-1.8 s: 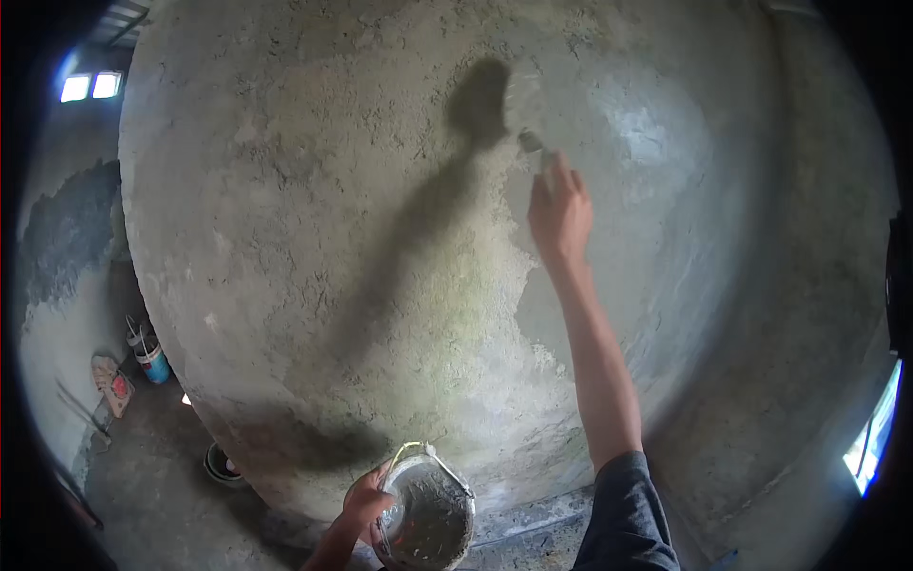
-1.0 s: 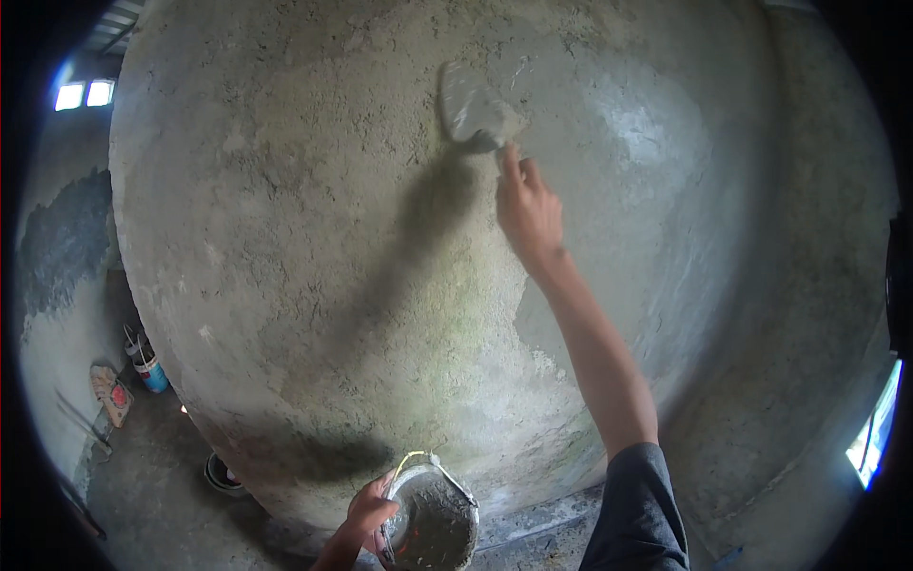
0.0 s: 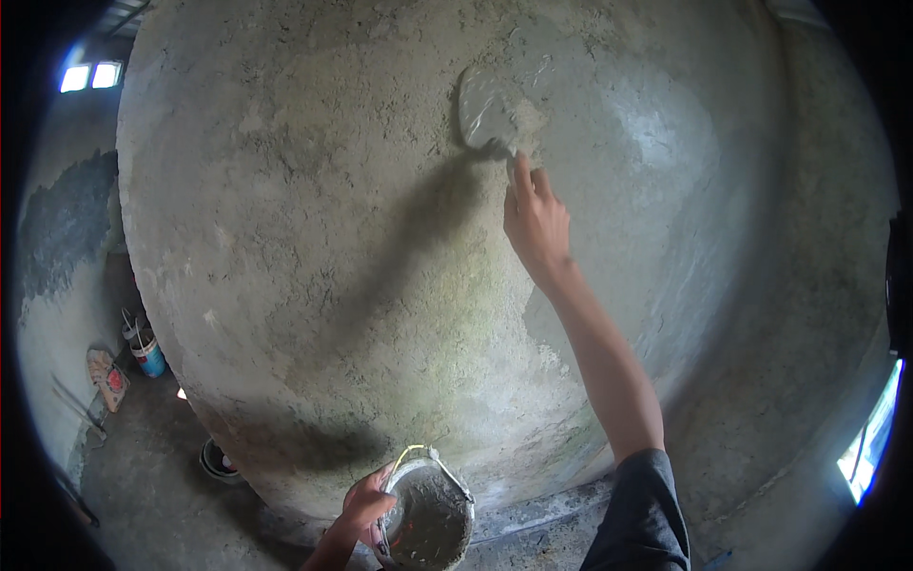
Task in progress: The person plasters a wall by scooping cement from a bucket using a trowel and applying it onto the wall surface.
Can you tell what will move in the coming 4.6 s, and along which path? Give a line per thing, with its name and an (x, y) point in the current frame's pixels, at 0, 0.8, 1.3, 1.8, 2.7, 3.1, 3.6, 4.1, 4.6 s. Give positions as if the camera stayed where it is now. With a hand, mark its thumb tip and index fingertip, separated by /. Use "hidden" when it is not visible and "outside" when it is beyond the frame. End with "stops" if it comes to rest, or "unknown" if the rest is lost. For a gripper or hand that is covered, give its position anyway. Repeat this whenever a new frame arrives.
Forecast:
cement trowel: (489, 124) (560, 84) (582, 111) (589, 102) (498, 140) (509, 159) (471, 267) (467, 529) (445, 509)
cement bucket with yellow handle: (425, 514) (420, 518) (421, 519) (423, 520) (422, 526) (422, 523) (426, 532) stops
left hand: (394, 499)/(403, 463) (386, 505)/(397, 470) (389, 506)/(398, 471) (389, 508)/(397, 472) (388, 512)/(395, 474) (386, 511)/(393, 474) (392, 518)/(399, 481) (403, 517)/(412, 476) (401, 517)/(411, 477)
right hand: (520, 191)/(521, 153) (560, 136)/(574, 109) (587, 163)/(603, 132) (588, 152)/(597, 126) (531, 207)/(526, 169) (529, 228)/(534, 189) (508, 331)/(511, 294) (507, 557)/(510, 547) (467, 532)/(467, 521)

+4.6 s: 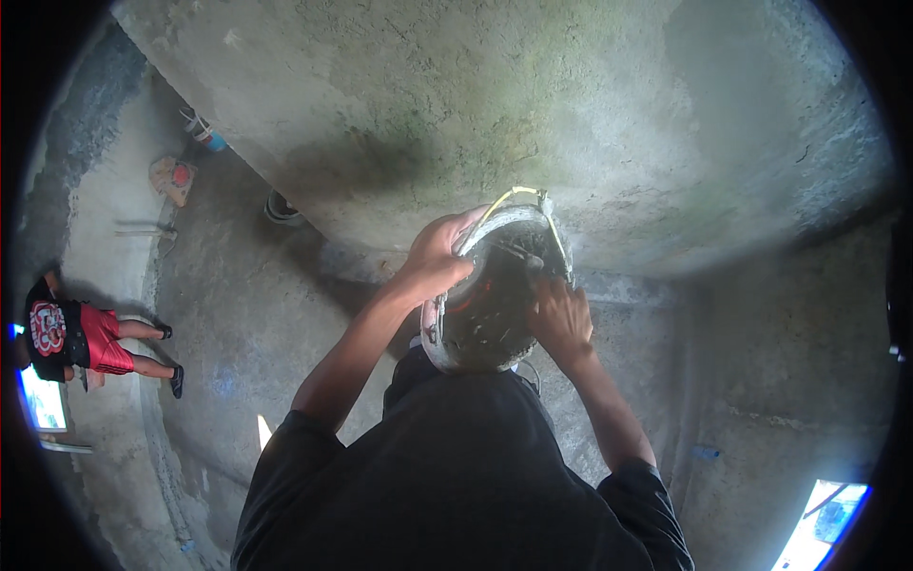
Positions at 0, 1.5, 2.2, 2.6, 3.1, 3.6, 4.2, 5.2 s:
cement trowel: (525, 258) (471, 327) (516, 339) (537, 324) hidden hidden hidden hidden
cement bucket with yellow handle: (494, 290) (480, 288) (488, 288) (475, 294) (479, 286) (462, 266) (457, 264) (465, 265)
left hand: (465, 263)/(491, 207) (463, 269)/(494, 211) (457, 264)/(484, 209) (446, 263)/(460, 217) (450, 256)/(473, 208) (425, 243)/(442, 199) (421, 242)/(438, 198) (429, 242)/(449, 198)
right hand: (542, 297)/(545, 282) (493, 355)/(495, 344) (533, 368)/(538, 358) (553, 356)/(552, 364) unknown

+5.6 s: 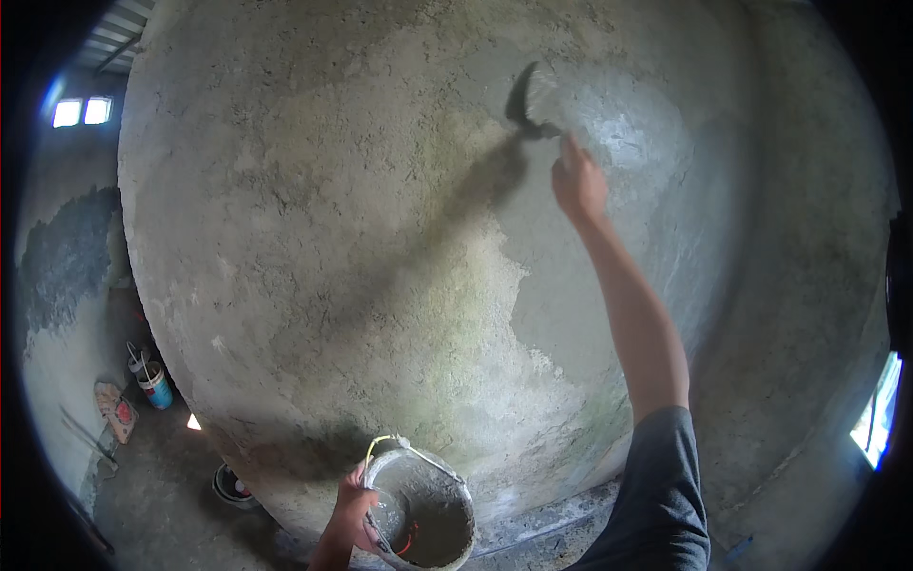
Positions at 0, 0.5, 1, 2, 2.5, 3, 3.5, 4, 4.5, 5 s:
cement trowel: (545, 108) (500, 143) (492, 198) (462, 508) (424, 479) (416, 489) (402, 512) (410, 508) (415, 510) (393, 517)
left hand: (378, 500)/(375, 460) (377, 493)/(362, 449) (376, 494)/(370, 450) (382, 484)/(387, 436) (377, 482)/(390, 434) (375, 480)/(389, 431) (377, 480)/(395, 426) (373, 481)/(390, 426) (388, 489)/(404, 435) (391, 491)/(403, 434)
right hand: (561, 161)/(564, 129) (535, 201)/(528, 166) (544, 248)/(533, 214) (503, 542)/(503, 535) (470, 506)/(458, 486) (456, 521)/(447, 501) (456, 529)/(437, 511) (471, 509)/(465, 496) (453, 515)/(452, 508) (423, 528)/(428, 519)

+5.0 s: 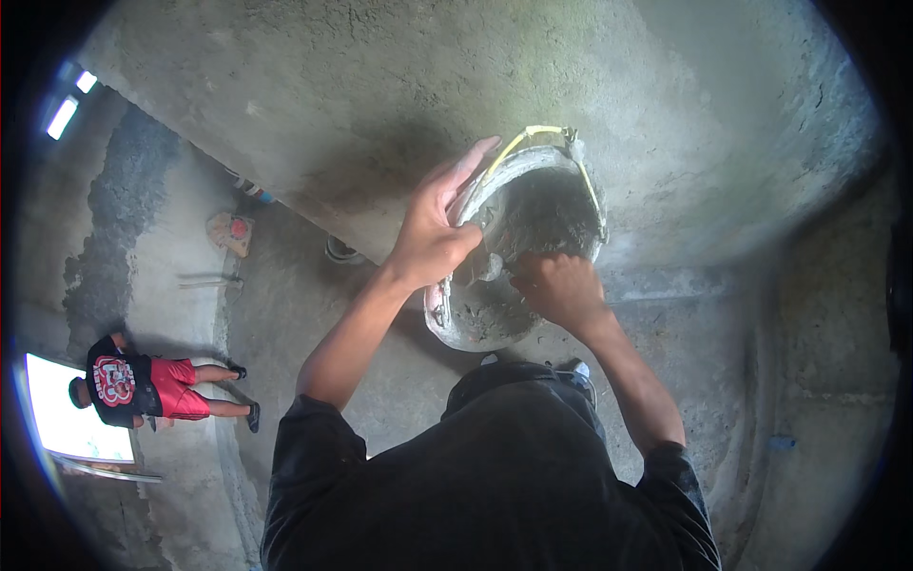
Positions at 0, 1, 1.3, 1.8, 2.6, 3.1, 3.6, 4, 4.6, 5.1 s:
cement trowel: (484, 264) (560, 277) (603, 219) hidden hidden hidden hidden hidden hidden hidden
cement bucket with yellow handle: (511, 244) (499, 227) (494, 224) (470, 231) (466, 232) (465, 232) (460, 238) stops
left hand: (467, 230)/(491, 142) (432, 216)/(416, 141) (425, 222)/(407, 150) (411, 234)/(392, 172) (410, 233)/(391, 172) (413, 230)/(399, 167) (414, 228)/(404, 170) (416, 230)/(407, 173) stops
right hand: (518, 282)/(527, 269) (586, 336)/(580, 319) (644, 298)/(631, 259) unknown

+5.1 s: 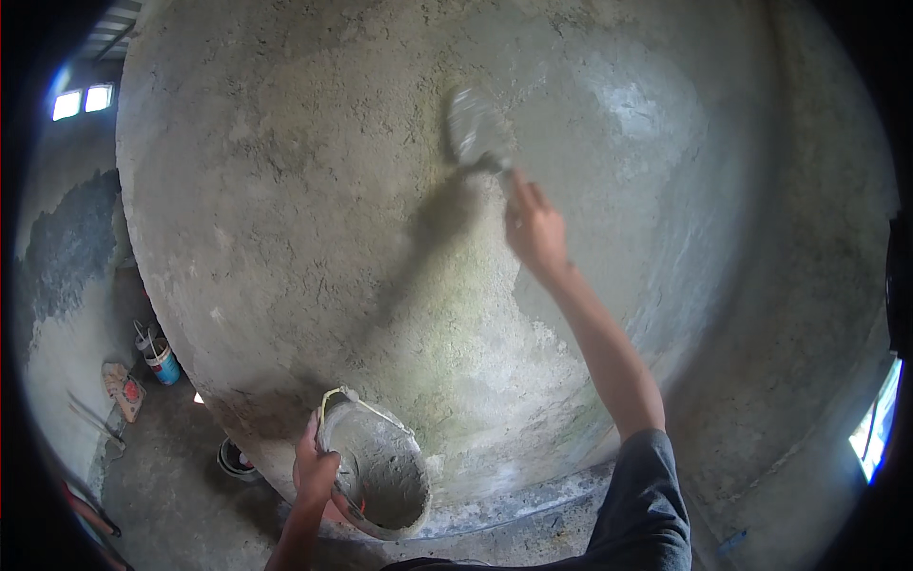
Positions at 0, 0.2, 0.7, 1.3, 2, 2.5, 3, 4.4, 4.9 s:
cement trowel: (481, 140) (501, 131) (535, 129) (566, 127) (462, 118) (435, 137) (466, 459) (417, 471) (400, 488)
cement bucket with yellow handle: (372, 467) (377, 466) (387, 467) (389, 468) (377, 474) (373, 477) (380, 473) (391, 479) (395, 482)
left hand: (334, 454)/(329, 407) (336, 453)/(334, 406) (346, 454)/(342, 406) (345, 456)/(341, 407) (339, 461)/(330, 413) (340, 461)/(331, 416) (348, 452)/(348, 401) (367, 456)/(379, 402) (370, 457)/(384, 405)
right hand: (517, 205)/(519, 164) (533, 202)/(537, 160) (549, 202)/(558, 164) (565, 193)/(582, 157) (499, 181)/(499, 137) (483, 208)/(480, 160) (496, 502)/(501, 494) (447, 466)/(444, 462) (436, 484)/(435, 480)

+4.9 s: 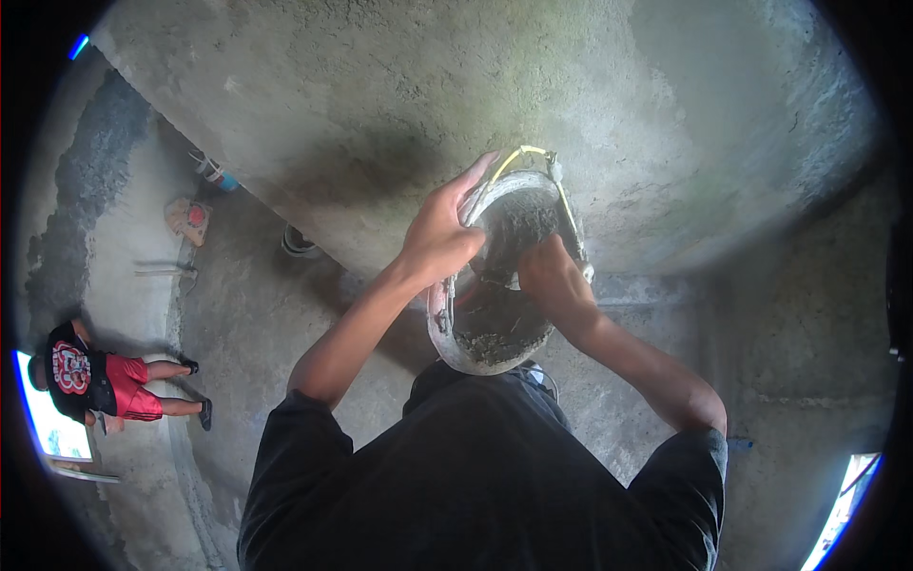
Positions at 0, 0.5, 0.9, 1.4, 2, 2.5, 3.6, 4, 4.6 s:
cement trowel: (499, 271) (490, 295) (488, 297) (535, 304) (716, 109) hidden hidden hidden hidden
cement bucket with yellow handle: (502, 271) (505, 281) (500, 267) (498, 240) (470, 242) (451, 246) (446, 246) (453, 245) (458, 244)
left hand: (472, 234)/(496, 157) (474, 242)/(506, 170) (466, 236)/(485, 157) (431, 215)/(426, 129) (416, 227)/(405, 158) (396, 232)/(382, 168) (392, 227)/(385, 170) (402, 222)/(392, 167) (408, 223)/(393, 168)
right hand: (544, 270)/(544, 265) (531, 283)/(534, 281) (529, 323)/(531, 304) (564, 351)/(562, 360) (729, 209)/(693, 181) unknown

